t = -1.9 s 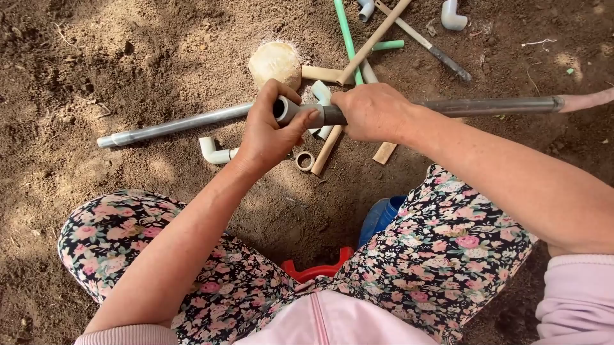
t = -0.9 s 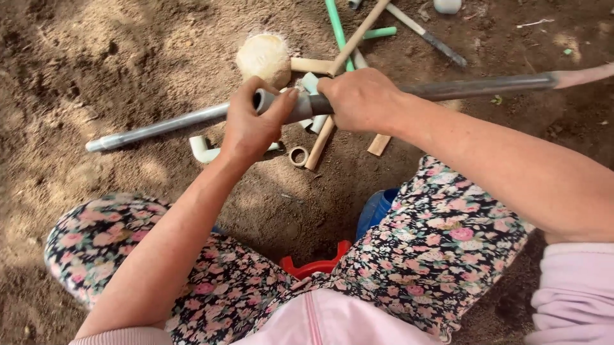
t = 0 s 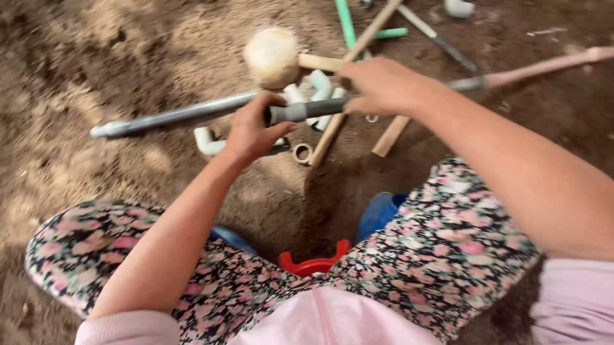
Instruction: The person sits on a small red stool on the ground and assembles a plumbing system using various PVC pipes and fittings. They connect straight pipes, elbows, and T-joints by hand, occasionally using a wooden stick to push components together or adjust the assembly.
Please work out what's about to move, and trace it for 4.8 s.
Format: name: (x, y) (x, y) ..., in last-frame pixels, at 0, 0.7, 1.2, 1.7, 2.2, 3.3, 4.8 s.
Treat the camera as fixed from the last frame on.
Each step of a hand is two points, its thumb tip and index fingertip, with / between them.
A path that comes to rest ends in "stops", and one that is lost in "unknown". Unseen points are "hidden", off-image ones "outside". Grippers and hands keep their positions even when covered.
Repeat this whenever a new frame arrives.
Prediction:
long dark grey pipe with pink hose: (449, 87) (442, 94) (444, 83) (434, 83) (435, 80) (427, 92) (398, 100)
grey PVC elbow fitting: (286, 114) (303, 117) (312, 112) (306, 104) (316, 108) (308, 109) (274, 121)
left hand: (292, 128)/(282, 106) (320, 135)/(301, 103) (324, 126)/(307, 102) (324, 131)/(299, 97) (320, 131)/(306, 98) (307, 132)/(300, 97) (240, 127)/(235, 104)
right hand: (348, 111)/(340, 84) (343, 131)/(337, 119) (345, 112)/(343, 107) (340, 115)/(343, 103) (347, 108)/(346, 101) (337, 125)/(339, 111) (309, 122)/(312, 121)

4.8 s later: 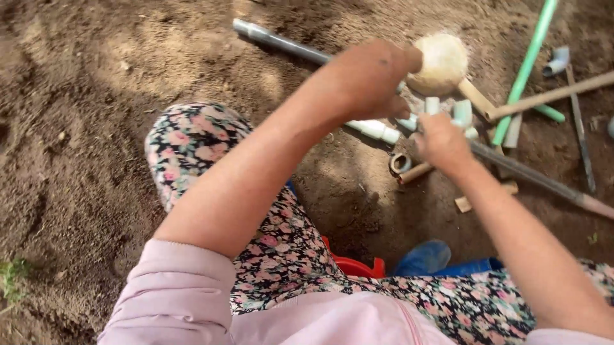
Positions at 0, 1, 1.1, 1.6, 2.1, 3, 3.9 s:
white elbow with short pipe attached: (357, 126) (322, 71) (330, 68) (340, 119) stops
pale green PVC reducer coupling: (383, 132) (362, 133) (365, 132) (372, 151) stops
short tan pipe: (472, 200) (472, 200) (472, 200) (472, 200) (472, 200) (509, 197) (479, 95)
left hand: (402, 114)/(409, 88) (408, 126)/(416, 92) (402, 122)/(416, 88) (398, 134)/(413, 95) (393, 132)/(403, 103) (380, 146)/(389, 115) (446, 117)/(431, 93)
right hand: (418, 135)/(423, 136) (358, 143)/(363, 132) (354, 140)/(368, 124) (424, 143)/(429, 149) (462, 170)/(468, 171) (473, 186)/(469, 193) (425, 105)/(427, 91)

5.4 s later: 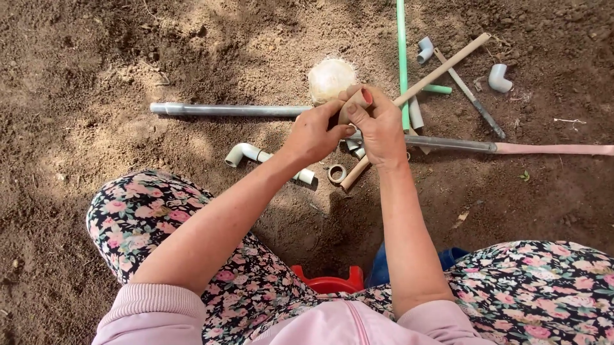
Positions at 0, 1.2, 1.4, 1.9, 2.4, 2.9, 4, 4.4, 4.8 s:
long dark grey pipe with pink hose: (441, 143) (441, 143) (441, 143) (441, 143) (441, 143) (453, 153) (449, 135) (442, 136) (432, 134)
short tan pipe: (355, 105) (366, 96) (367, 97) (366, 93) (341, 75) (368, 99) (332, 130) (333, 134) (327, 135)
left hand: (351, 129)/(349, 109) (354, 129)/(345, 117) (346, 134)/(342, 118) (348, 126)/(344, 124) (335, 108)/(325, 102) (364, 123)/(349, 109) (329, 147)/(321, 134) (332, 146)/(327, 134) (326, 141)/(321, 133)
right hand: (345, 103)/(349, 89) (352, 99)/(358, 90) (356, 95)/(366, 82) (340, 105)/(349, 94) (385, 112)/(377, 119) (379, 126)/(371, 140) (360, 112)/(356, 120) (354, 118)/(352, 122) (352, 119)/(338, 128)

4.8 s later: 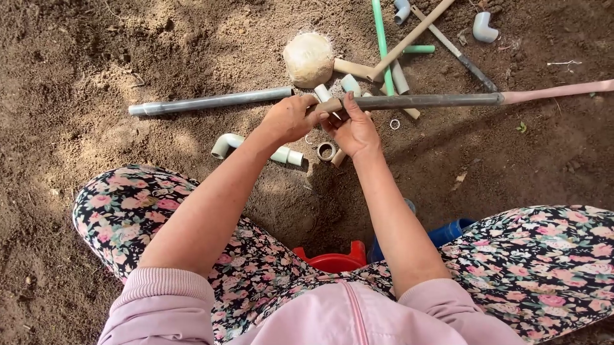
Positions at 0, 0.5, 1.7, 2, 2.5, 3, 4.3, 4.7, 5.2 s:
long dark grey pipe with pink hose: (436, 100) (437, 98) (439, 109) (434, 119) (433, 117) (458, 122) (449, 129) stops
grey PVC elbow fitting: (333, 108) (333, 108) (333, 108) (333, 108) (333, 108) (333, 108) (315, 82) (310, 85) (323, 96)
short tan pipe: (324, 108) (320, 109) (330, 118) (311, 116) (288, 124) (316, 137) stops
left hand: (323, 116)/(318, 107) (326, 116)/(318, 114) (332, 127)/(317, 121) (310, 126)/(298, 118) (302, 130)/(301, 118) (324, 129)/(325, 98) (322, 93)/(319, 75) (320, 92)/(311, 81) (328, 102)/(319, 71)
right hand: (349, 90)/(335, 100) (328, 104)/(329, 102) (361, 102)/(347, 115) (346, 120)/(339, 135) (356, 128)/(351, 142) (357, 113)/(364, 108) (388, 117)/(392, 121) (368, 128)/(367, 135) (342, 136)/(336, 138)

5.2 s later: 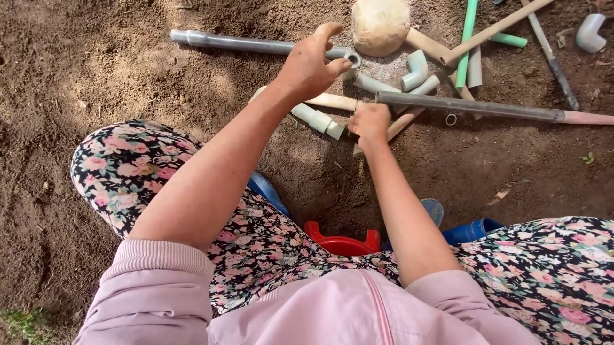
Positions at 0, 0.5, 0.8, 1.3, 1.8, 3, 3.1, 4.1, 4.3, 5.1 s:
long dark grey pipe with pink hose: (485, 108) (485, 108) (485, 108) (485, 108) (485, 108) (486, 109) (491, 108) (462, 80) (458, 81) (471, 76)
white elbow with short pipe attached: (261, 95) (261, 95) (278, 86) (288, 49) (248, 82) stops
pale green PVC reducer coupling: (322, 123) (316, 111) (337, 90) (354, 103) (345, 60) (376, 105) (382, 106) (340, 87) (342, 90) (377, 88)
left hand: (350, 65)/(343, 27) (338, 96)/(338, 66) (319, 125)/(327, 82) (309, 69)/(296, 57) (357, 85)/(335, 78) (347, 118)/(337, 97) (349, 115)/(338, 93) (325, 92)/(320, 82) (331, 94)/(324, 83) (370, 96)/(365, 84)
right hand: (360, 106)/(354, 108) (325, 131)/(328, 117) (354, 115)/(349, 88) (362, 117)/(364, 106) (343, 93)/(339, 83) (391, 85)/(377, 109) (389, 78)/(380, 102) (366, 72)/(365, 80) (359, 71)/(356, 80) (408, 69)/(395, 79)

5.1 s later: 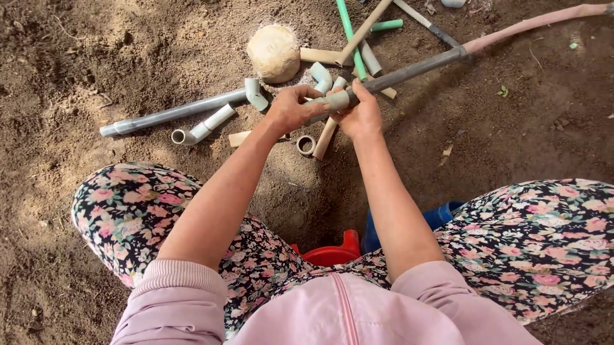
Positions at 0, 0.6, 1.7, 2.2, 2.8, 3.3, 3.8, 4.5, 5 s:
long dark grey pipe with pink hose: (414, 70) (413, 70) (416, 74) (430, 86) (430, 69) (414, 85) (416, 78) (456, 60) (439, 15)
pale green PVC reducer coupling: (329, 103) (310, 116) (315, 102) (320, 98) (314, 98) (318, 113) (321, 79) (340, 76) (345, 27)
left hand: (328, 108)/(321, 97) (298, 107)/(286, 116) (297, 101)/(287, 91) (291, 103)/(279, 77) (296, 128)/(285, 105) (311, 140)/(300, 107) (307, 101)/(303, 76) (331, 97)/(330, 71) (325, 54)/(324, 25)
right hand: (357, 75)/(348, 86) (348, 82)/(342, 92) (336, 91)/(338, 103) (344, 92)/(345, 90) (391, 36)/(400, 39) outside (546, 32)/(533, 45) outside outside

